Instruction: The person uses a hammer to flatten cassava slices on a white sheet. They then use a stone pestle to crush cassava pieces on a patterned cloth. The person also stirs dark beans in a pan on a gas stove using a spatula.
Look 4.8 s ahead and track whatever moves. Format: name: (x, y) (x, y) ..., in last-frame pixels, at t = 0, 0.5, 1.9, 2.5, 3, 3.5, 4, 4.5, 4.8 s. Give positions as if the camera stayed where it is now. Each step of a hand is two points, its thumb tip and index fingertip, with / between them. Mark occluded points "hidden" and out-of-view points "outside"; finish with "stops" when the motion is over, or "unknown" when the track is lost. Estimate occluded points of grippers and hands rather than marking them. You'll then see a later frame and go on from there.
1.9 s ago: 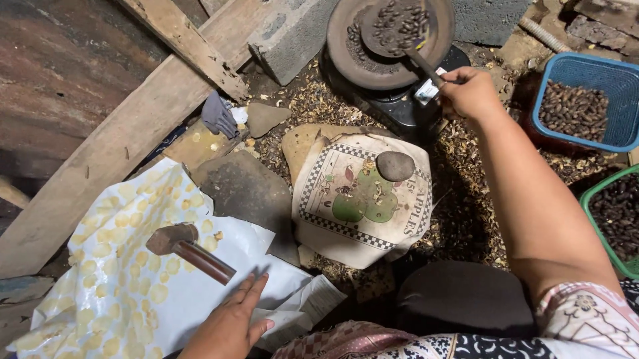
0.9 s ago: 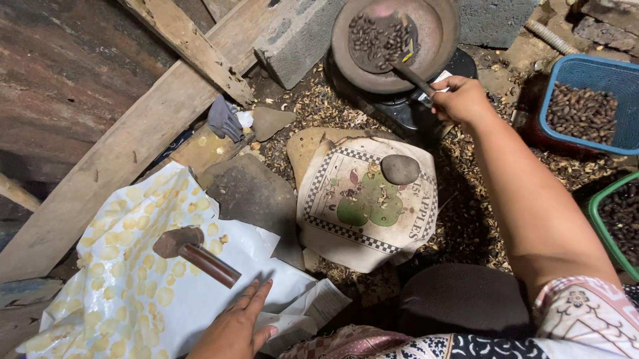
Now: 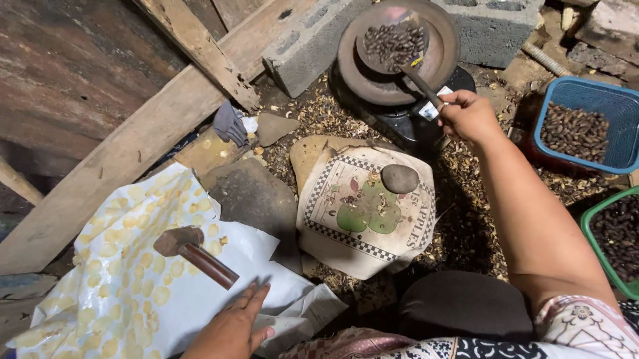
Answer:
metal spatula with wooden handle: (413, 77) (411, 81) (407, 84) (410, 82) (404, 88) (415, 83) (434, 77) stops
handful of roasted seeds: hidden hidden hidden hidden hidden hidden hidden (406, 41) (365, 112)
left hand: (268, 333)/(264, 286) (267, 333)/(262, 286) (268, 334)/(265, 289) (267, 336)/(266, 289) (267, 334)/(267, 287) (274, 342)/(270, 296) (271, 338)/(276, 309) (288, 260)/(303, 254) (325, 145)/(351, 138)
right hand: (443, 109)/(440, 103) (443, 107)/(440, 103) (446, 108)/(442, 104) (450, 108)/(445, 102) (447, 110)/(442, 105) (461, 102)/(456, 96) (383, 55)/(411, 33) (407, 45)/(404, 41) (371, 91)/(369, 99)

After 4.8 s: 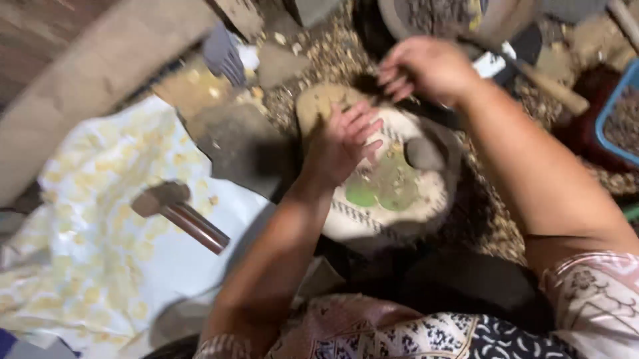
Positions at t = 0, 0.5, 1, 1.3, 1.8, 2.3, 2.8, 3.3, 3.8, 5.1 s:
round gray pounding stone: (423, 154) (423, 154) (393, 150) (367, 165) (375, 155) (361, 165) (375, 155) (355, 164) (363, 155) (359, 154)
handful of roasted seeds: (389, 82) (353, 161) (360, 162) (354, 160) (349, 161) (350, 163) (347, 163) (341, 166) (337, 167) (336, 165)
left hand: (335, 114)/(365, 110) (364, 164)/(360, 156) (366, 167)/(363, 158) (358, 162)/(355, 153) (354, 163)/(352, 155) (353, 166)/(351, 152) (351, 166)/(348, 158) (348, 170)/(345, 156) (343, 167)/(339, 159) (343, 169)/(340, 161)
right hand: (402, 57)/(397, 66) (392, 177)/(394, 163) (394, 165)/(402, 139) (371, 176)/(369, 153) (378, 165)/(381, 146) (364, 173)/(363, 150) (376, 164)/(381, 144) (362, 173)/(359, 152) (367, 162)/(371, 143) (364, 164)/(367, 145)

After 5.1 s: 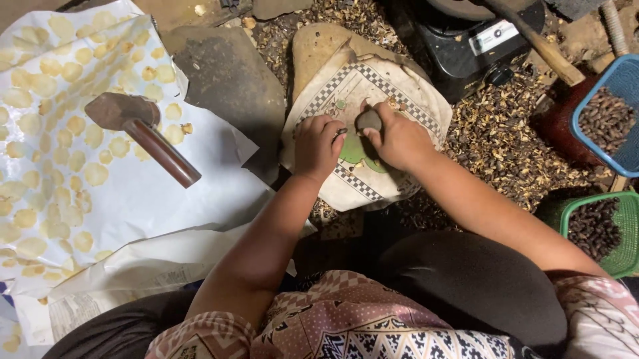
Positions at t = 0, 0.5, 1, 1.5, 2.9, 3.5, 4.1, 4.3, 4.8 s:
round gray pounding stone: (369, 123) (364, 137) (361, 128) (355, 142) (363, 123) (372, 129) (363, 128) (353, 138) (358, 130)
handful of roasted seeds: (339, 133) (337, 141) (336, 147) (333, 148) (337, 160) (340, 157) (322, 154) (323, 152) (314, 161)
left hand: (346, 137)/(344, 128) (345, 143)/(341, 123) (340, 142)/(341, 130) (341, 147)/(341, 128) (336, 147)/(335, 130) (348, 151)/(343, 136) (331, 142)/(331, 133) (336, 144)/(334, 135) (329, 148)/(328, 134)
right hand: (371, 135)/(376, 114) (365, 149)/(366, 124) (364, 140)/(369, 117) (361, 156)/(356, 131) (364, 138)/(369, 114) (373, 148)/(374, 120) (363, 143)/(368, 118) (359, 156)/(356, 128) (360, 145)/(364, 117)

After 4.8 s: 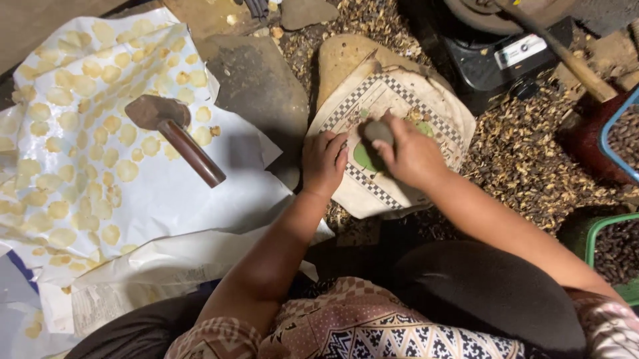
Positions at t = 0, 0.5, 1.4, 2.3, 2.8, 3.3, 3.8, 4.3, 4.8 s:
round gray pounding stone: (377, 133) (375, 136) (378, 126) (365, 121) (360, 123) (404, 102) stops
handful of roasted seeds: (342, 147) (346, 148) (353, 140) hidden hidden (398, 160) (398, 160) (384, 145) (390, 136)
left hand: (349, 148)/(349, 134) (351, 148)/(343, 141) (348, 140)/(349, 128) (359, 156)/(342, 122) (359, 157)/(341, 122) (359, 159)/(339, 121) (373, 174)/(376, 167) (357, 140)/(367, 135) (367, 142)/(369, 134)
right hand: (379, 146)/(384, 120) (377, 151)/(381, 122) (378, 140)/(380, 116) (367, 131)/(370, 107) (365, 136)/(362, 114) (384, 156)/(386, 156) (417, 148)/(420, 146) (398, 176)/(399, 168) (392, 169)/(395, 163)

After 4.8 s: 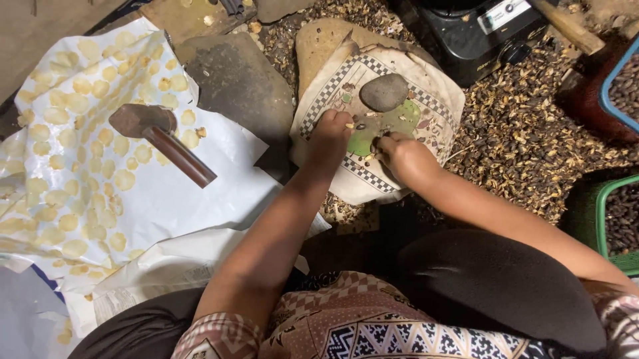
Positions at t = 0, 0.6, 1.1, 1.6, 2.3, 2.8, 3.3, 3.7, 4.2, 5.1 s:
hammer with brown handle: (158, 137) (158, 137) (158, 137) (158, 137) (158, 137) (165, 150) (150, 169) (140, 158) (145, 169) (126, 176)
handful of roasted seeds: (348, 126) (351, 151) (344, 149) (199, 191) outside outside outside outside outside outside
left hand: (350, 131)/(350, 123) (355, 131)/(361, 130) (358, 131)/(367, 130) (311, 105)/(320, 116) (131, 178)/(128, 174) (145, 174)/(137, 174) (156, 179)/(150, 180) (135, 194)/(119, 193) (136, 192)/(126, 193) (127, 204)/(114, 201)
right hand: (378, 156)/(381, 149) (369, 144)/(362, 137) (381, 148)/(382, 140) (415, 137)/(400, 121) (182, 140)/(196, 115) (167, 158)/(186, 135) (162, 178)/(184, 166) (150, 177)/(170, 154) (151, 179)/(173, 161) (134, 191)/(151, 166)

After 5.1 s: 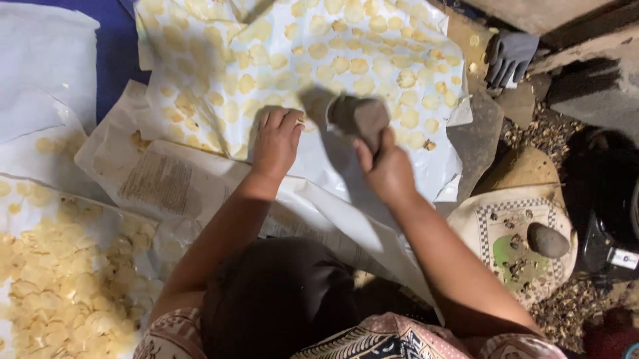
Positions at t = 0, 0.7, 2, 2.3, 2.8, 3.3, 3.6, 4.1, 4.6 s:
hammer with brown handle: (366, 131) (367, 120) (413, 195) (410, 200) (528, 194) (459, 172) (447, 188) (441, 189) (437, 190)
left hand: (303, 126)/(303, 115) (315, 135)/(308, 130) (274, 112)/(275, 110) (284, 128)/(282, 124) (412, 169)/(413, 168) (381, 122)/(381, 117) (378, 133)/(380, 130) (392, 156)/(400, 146) (390, 134)/(396, 121)
right hand: (354, 144)/(375, 139) (356, 138)/(377, 142) (396, 202)/(415, 206) (392, 207)/(409, 208) (487, 197)/(487, 209) (441, 183)/(450, 195) (429, 191)/(439, 202) (431, 198)/(437, 196) (419, 192)/(435, 201)

